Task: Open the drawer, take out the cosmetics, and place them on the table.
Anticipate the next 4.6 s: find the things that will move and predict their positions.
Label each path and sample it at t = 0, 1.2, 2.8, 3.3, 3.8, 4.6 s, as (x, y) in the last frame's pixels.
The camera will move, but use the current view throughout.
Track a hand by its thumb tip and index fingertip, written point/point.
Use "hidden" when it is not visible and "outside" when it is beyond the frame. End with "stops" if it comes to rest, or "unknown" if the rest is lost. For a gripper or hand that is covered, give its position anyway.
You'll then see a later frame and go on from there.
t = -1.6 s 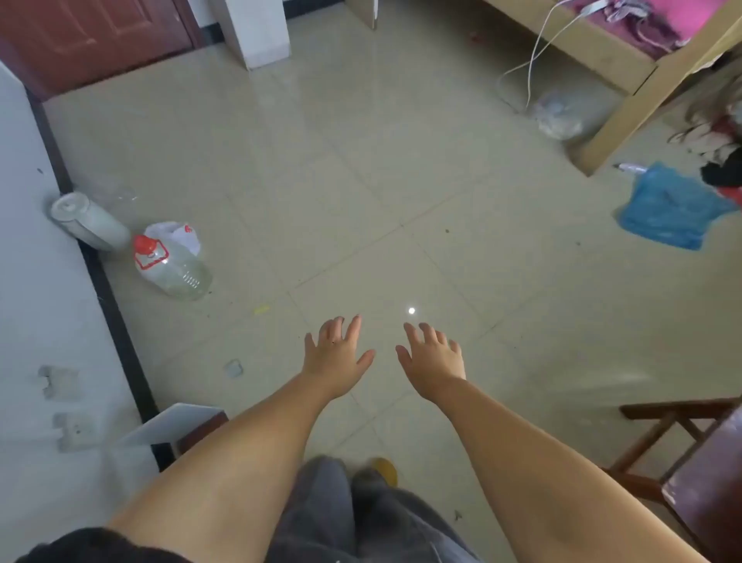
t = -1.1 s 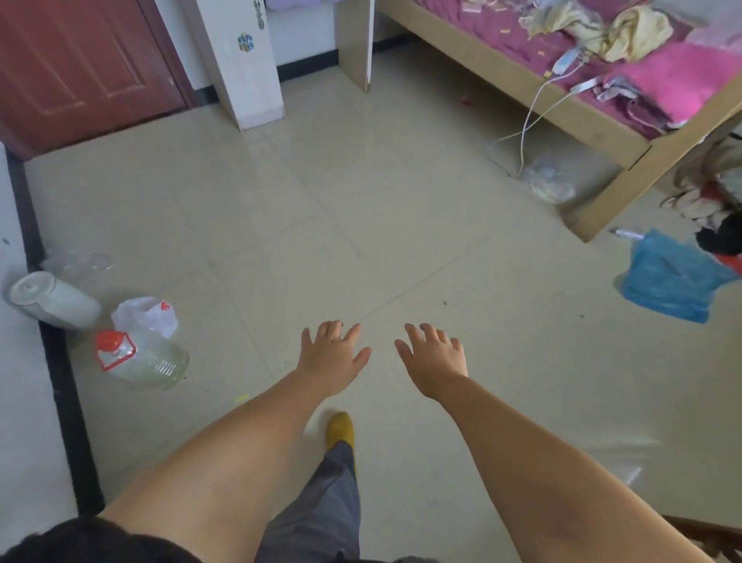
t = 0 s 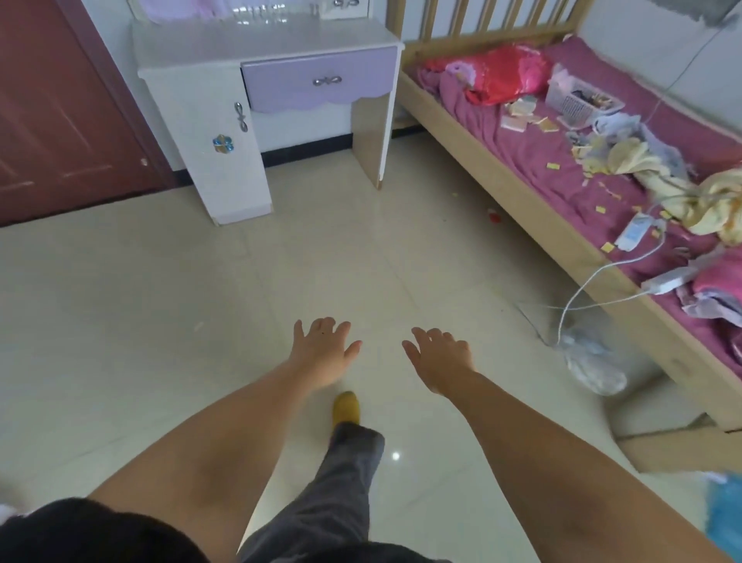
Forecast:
lilac-fronted drawer: (321, 80) (321, 80) (333, 97) (333, 99) (333, 101) (337, 76)
navy lipstick: hidden hidden (381, 57) (381, 57) (381, 57) (394, 79)
small white tube with black ends: hidden hidden (376, 54) (376, 54) (376, 54) (391, 90)
left hand: (356, 338)/(345, 320) (335, 86)/(324, 90) unknown
right hand: (409, 341)/(415, 330) (359, 83)/(358, 86) (351, 102)/(350, 104) unknown

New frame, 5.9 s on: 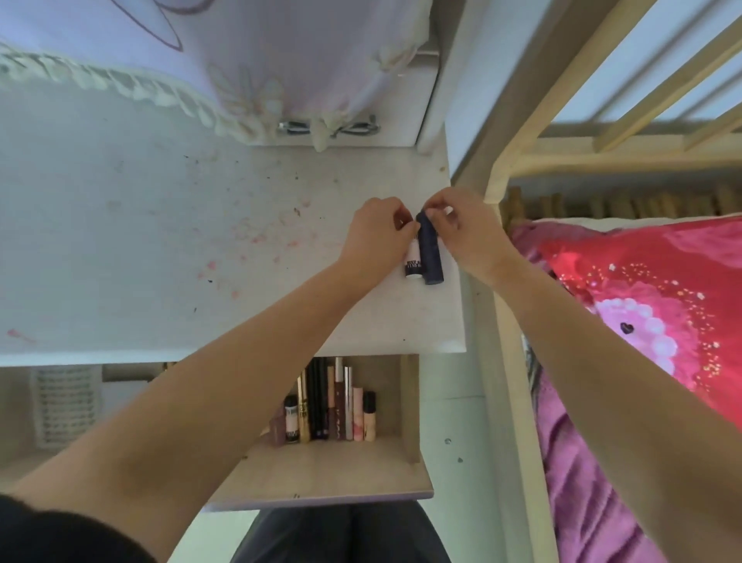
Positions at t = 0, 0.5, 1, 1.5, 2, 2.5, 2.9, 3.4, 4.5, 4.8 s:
beige concealer with black cap: (370, 417) (370, 417) (367, 425) (395, 288) (394, 250) stops
pale pink lip balm tube: (358, 414) (358, 414) (357, 429) (334, 305) (375, 254) (362, 266) stops
slim silver cosmetic pen: (349, 403) (349, 403) (349, 403) (349, 403) (349, 403) (349, 403) (350, 403) (355, 356) (352, 259) (352, 259)
maroon lip pencil with silver cap: (340, 400) (340, 400) (340, 400) (340, 400) (340, 400) (340, 400) (340, 411) (290, 357) (352, 269) (352, 269)
left hand: (409, 220)/(406, 221) (353, 400)/(362, 388) (352, 416)/(356, 392) (332, 272)/(342, 256) (373, 212)/(373, 208) (327, 398)/(337, 394) (328, 394)/(332, 375) (295, 307)/(301, 284) (319, 353)/(329, 355) (327, 375)/(328, 350)
right hand: (433, 209)/(425, 210) (381, 393)/(372, 376) (366, 417)/(360, 394) (394, 257)/(384, 253) (386, 211)/(386, 212) (354, 397)/(344, 385) (358, 388)/(350, 364) (352, 300)/(349, 289) (343, 368)/(334, 365) (343, 385)/(341, 367)

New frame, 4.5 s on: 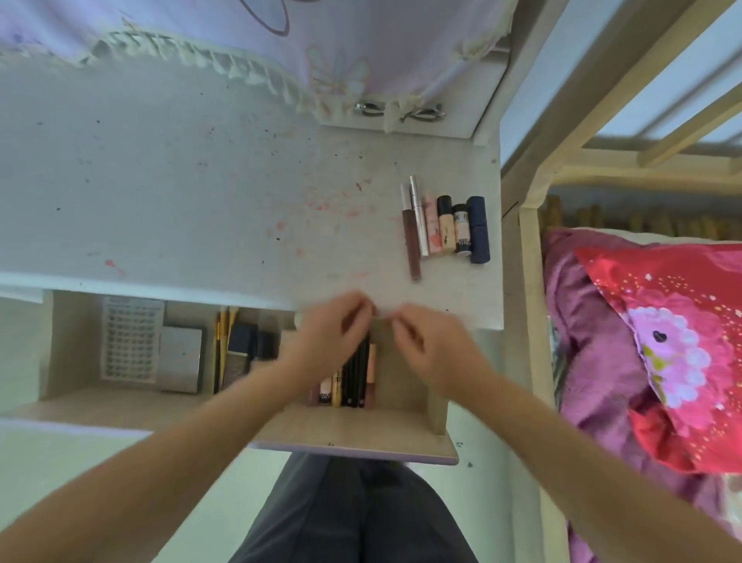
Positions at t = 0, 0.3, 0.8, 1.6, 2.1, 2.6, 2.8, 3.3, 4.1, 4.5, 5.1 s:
peach and brown cosmetic stick: (371, 375) (370, 374) (379, 374) (397, 219) stops
black cosmetic pencil: (363, 374) (360, 394) (361, 375) (383, 222) (389, 214) stops
black cosmetic pen: (355, 378) (355, 378) (355, 378) (355, 378) (355, 378) (359, 375) (361, 379) (371, 213) stops
black cosmetic pencil: hidden hidden hidden (349, 361) (349, 361) (347, 382) (347, 372) (346, 216) (336, 221) stops
long sharpened black eyebrow pencil: hidden hidden hidden (344, 362) (344, 362) (344, 362) (344, 362) (344, 362) (344, 362) (354, 367) (352, 383)
gold mascara tube: (336, 389) (336, 389) (336, 389) (336, 389) (336, 389) (336, 389) (336, 389) (336, 389) (336, 389) (336, 380) (300, 374)
left hand: (369, 311)/(377, 314) (365, 344)/(365, 323) (361, 348)/(362, 337) (386, 160)/(388, 160) (342, 360)/(349, 358) (342, 343)/(347, 319) (353, 352)/(353, 340) (353, 165)/(350, 161) (334, 359)/(343, 349) (337, 354)/(336, 324) (307, 357)/(310, 331)
right hand: (391, 324)/(382, 323) (378, 356)/(376, 340) (380, 360)/(381, 355) (398, 169)/(402, 170) (367, 357)/(359, 344) (366, 351)/(366, 335) (363, 359)/(365, 350) (375, 158)/(373, 155) (356, 360)/(347, 340) (342, 320)/(351, 315) (344, 370)/(343, 361)

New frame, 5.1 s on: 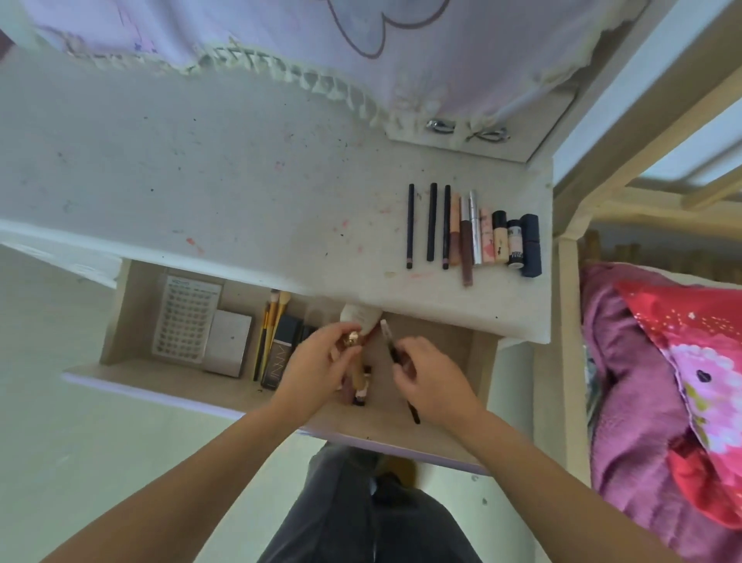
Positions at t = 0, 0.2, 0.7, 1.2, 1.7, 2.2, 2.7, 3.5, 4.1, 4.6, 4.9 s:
long sharpened black eyebrow pencil: (401, 374) (403, 276) (400, 240) (401, 217) stops
gold mascara tube: (355, 358) (345, 273) (384, 221) (402, 214) stops
small white tube with black ends: (362, 388) (362, 388) (362, 388) (362, 388) (364, 386) (378, 277) (383, 210) stops
dusty pink lip gloss: (347, 391) (347, 391) (347, 391) (347, 391) (341, 342) (334, 272) (364, 216) stops
red lip pencil: (346, 353) (346, 353) (346, 353) (346, 353) (346, 353) (346, 353) (346, 353) (369, 403) (401, 285) (404, 218) (396, 208)
white bottle with shiny cap: (361, 317) (361, 317) (361, 317) (361, 317) (361, 317) (361, 317) (361, 317) (374, 317) (344, 269) (364, 133) (369, 134)
left hand: (357, 347)/(361, 323) (351, 236)/(358, 214) (399, 179)/(394, 177) (352, 320)/(361, 324) (351, 376)/(363, 355) (337, 251)/(344, 235) (365, 184)/(367, 184) (374, 321)/(369, 295) (358, 300)/(351, 226) (378, 146)/(362, 119) (374, 152)/(358, 111)
right hand: (391, 363)/(389, 355) (401, 247)/(402, 243) (408, 186)/(415, 165) (379, 347)/(372, 340) (368, 376)/(368, 365) (376, 257)/(378, 250) (387, 184)/(390, 180) (395, 394)/(394, 393) (418, 261)/(407, 262) (400, 164)/(400, 155) (393, 162)/(391, 155)

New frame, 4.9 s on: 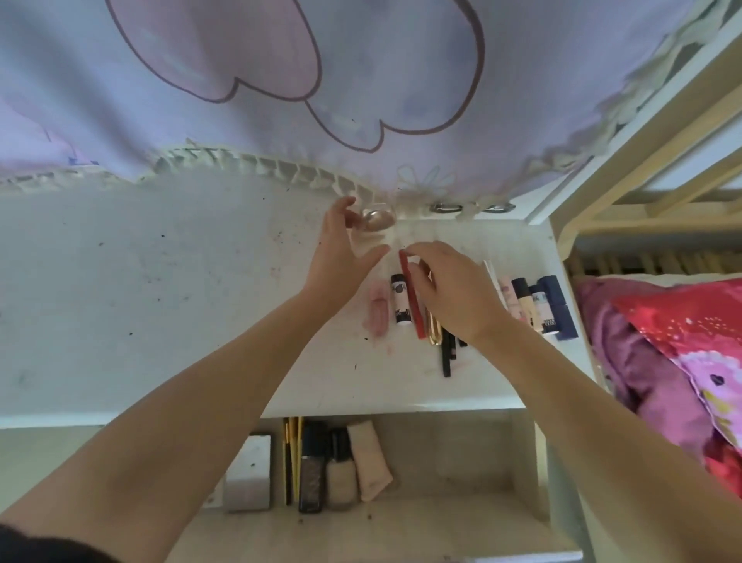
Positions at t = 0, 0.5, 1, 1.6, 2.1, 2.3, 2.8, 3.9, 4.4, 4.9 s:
beige foundation bottle with black cap: hidden (341, 477) (350, 483) (283, 363) (277, 240) (271, 202) (307, 172) (316, 182) stops
peach squeeze tube: (370, 460) (367, 467) (379, 482) (380, 487) (346, 451) (339, 310) (338, 224) (327, 237) stops
dark square foundation bottle: (312, 468) (312, 468) (312, 468) (312, 468) (312, 468) (312, 468) (312, 468) (312, 470) (322, 481) (345, 354)
large yellow makeup brush: (296, 455) (296, 455) (296, 455) (296, 455) (296, 455) (296, 455) (296, 455) (295, 467) (297, 473) (275, 457)
left hand: (383, 246)/(355, 205) (337, 447)/(329, 416) (357, 474)/(349, 439) (281, 361)/(274, 325) (275, 238)/(267, 206) (270, 198)/(262, 167) (310, 175)/(313, 153) (300, 415)/(289, 397) (284, 411)/(286, 412) (266, 388)/(279, 374)
right hand: (412, 261)/(403, 249) (361, 436)/(353, 396) (375, 475)/(366, 454) (406, 503)/(395, 476) (349, 466)/(348, 444) (330, 326)/(335, 306) (313, 247)/(323, 239) (316, 437)/(316, 415) (315, 479)/(317, 446) (344, 347)/(326, 317)

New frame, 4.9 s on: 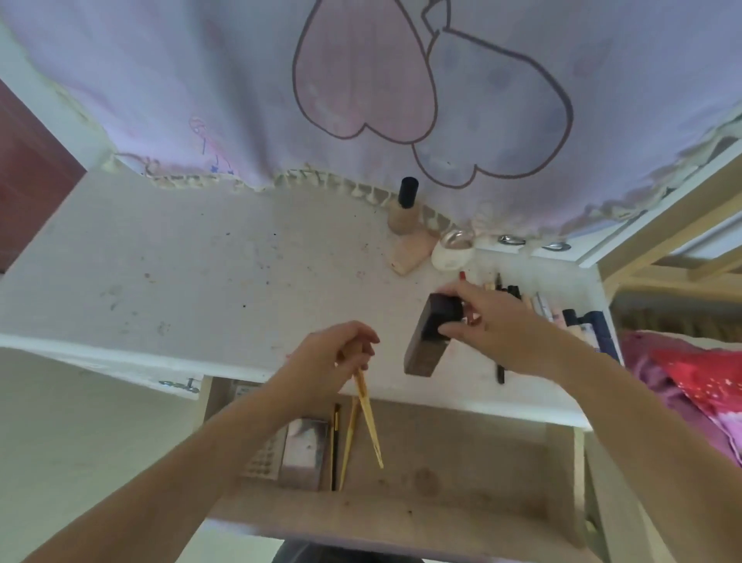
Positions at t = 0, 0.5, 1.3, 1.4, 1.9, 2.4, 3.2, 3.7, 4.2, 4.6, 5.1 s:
dark square foundation bottle: (432, 334) (384, 201) (382, 211) stops
large yellow makeup brush: (366, 409) (390, 327) (407, 341) (412, 335) (415, 318) stops
black-handled makeup brush: (335, 447) (335, 447) (335, 447) (335, 447) (335, 447) (339, 410) (369, 310) (378, 303) (378, 303) (378, 303) hidden
medium yellow makeup brush: (349, 443) (349, 443) (349, 443) (349, 443) (349, 443) (369, 419) (394, 302) (403, 300) stops
thin yellow makeup brush: hidden hidden hidden hidden hidden hidden (340, 440) (340, 440) (344, 459) (356, 398) hidden
silver rectangular compact: (304, 454) (304, 454) (304, 454) (304, 454) (304, 454) (304, 454) (304, 454) (306, 454) (309, 454) (288, 373) (328, 224)
left hand: (363, 354)/(376, 343) (389, 273)/(397, 269) (417, 308)/(416, 292) (421, 306)/(419, 287) (327, 427)/(328, 420) (336, 411)/(332, 417) (373, 269)/(363, 279) (321, 438)/(320, 444) (315, 439)/(319, 419) (284, 338)/(301, 322) (304, 213)/(312, 216)
right hand: (438, 325)/(425, 301) (383, 190)/(385, 171) (413, 200)/(414, 179) (424, 217)/(421, 197) (373, 432)/(371, 424) (372, 428)/(377, 429) (389, 297)/(403, 276) (350, 443)/(353, 457) (358, 436)/(358, 435) (360, 361)/(363, 355) (359, 278)/(366, 268)

